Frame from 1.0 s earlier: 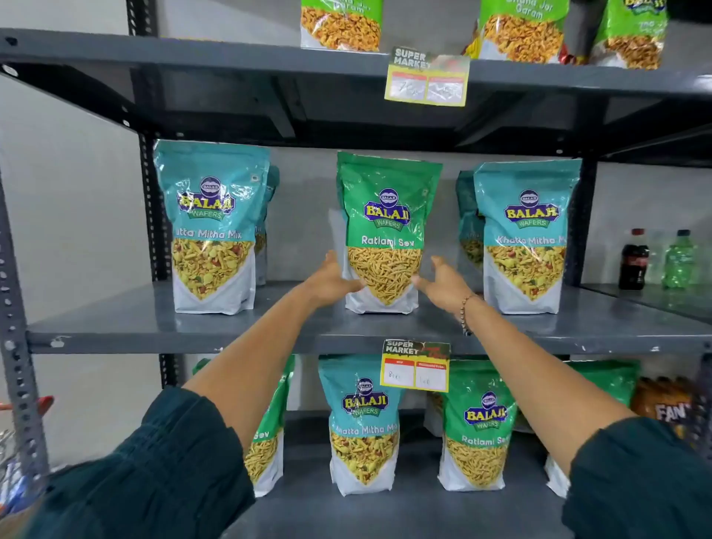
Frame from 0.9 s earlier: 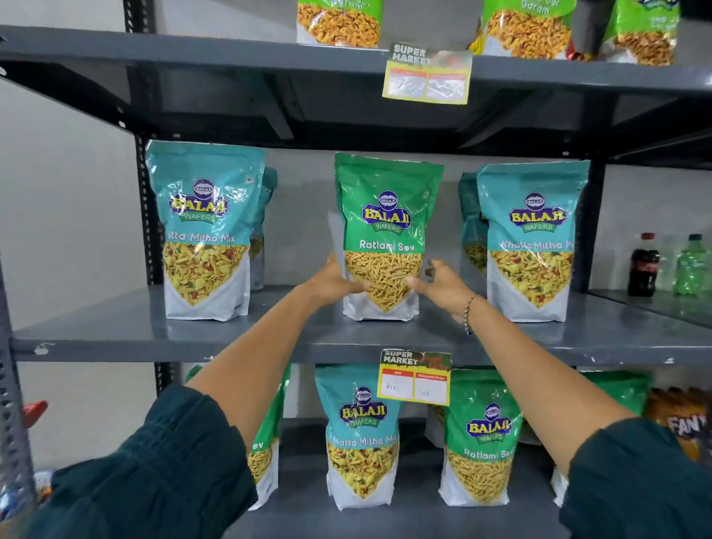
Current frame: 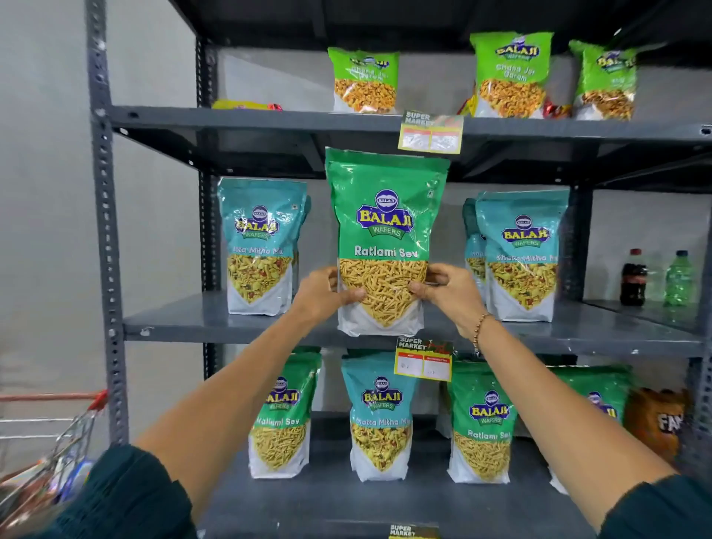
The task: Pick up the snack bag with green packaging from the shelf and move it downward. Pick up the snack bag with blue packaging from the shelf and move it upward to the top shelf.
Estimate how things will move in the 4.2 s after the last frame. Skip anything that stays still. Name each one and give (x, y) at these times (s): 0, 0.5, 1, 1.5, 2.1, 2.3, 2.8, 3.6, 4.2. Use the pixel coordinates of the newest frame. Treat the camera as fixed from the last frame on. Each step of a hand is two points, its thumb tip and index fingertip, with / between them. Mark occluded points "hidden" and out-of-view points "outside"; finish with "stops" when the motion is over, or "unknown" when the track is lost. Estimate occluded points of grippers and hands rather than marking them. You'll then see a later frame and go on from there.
green Balaji Ratlami Sev bag: (384, 240) (350, 340) (323, 432) (308, 428) stops
blue Balaji Khatta Mitha Mix bag: (380, 416) (380, 416) (380, 416) (380, 416) (380, 416) (380, 416) (380, 416) (396, 415) (430, 444)
left hand: (367, 293)/(350, 274) (330, 409)/(313, 380) (303, 493)/(283, 470) (293, 478)/(274, 463) (292, 475)/(277, 457) (290, 466)/(274, 462) (387, 457)/(352, 440) (375, 443)/(368, 440) (394, 483)/(389, 475)
right hand: (408, 290)/(415, 273) (376, 401)/(385, 376) (343, 486)/(356, 463) (328, 473)/(335, 457) (323, 469)/(334, 450) (329, 471)/(340, 453) (411, 454)/(412, 450) (410, 457)/(424, 452) (446, 504)/(461, 493)

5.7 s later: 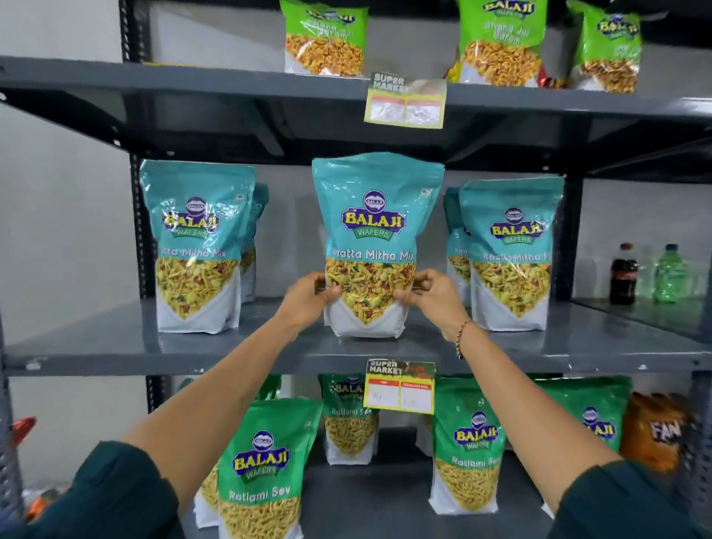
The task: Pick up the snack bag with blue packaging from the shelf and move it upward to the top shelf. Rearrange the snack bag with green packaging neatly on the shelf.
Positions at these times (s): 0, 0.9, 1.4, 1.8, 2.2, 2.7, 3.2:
green Balaji Ratlami Sev bag: (261, 476) (261, 476) (261, 476) (261, 476) (264, 464) (346, 441) (354, 438)
blue Balaji Khatta Mitha Mix bag: (372, 244) (371, 253) (370, 306) stops
left hand: (339, 287)/(335, 283) (339, 290)/(327, 286) (305, 379)/(310, 384) (246, 512)/(237, 507) (238, 531)/(221, 501) (324, 495)/(310, 479) (335, 491)/(323, 474)
right hand: (391, 295)/(406, 283) (394, 294)/(404, 284) (344, 380)/(344, 376) (302, 529)/(302, 526) (284, 528)/(296, 496) (374, 487)/(375, 475) (379, 481)/(383, 470)

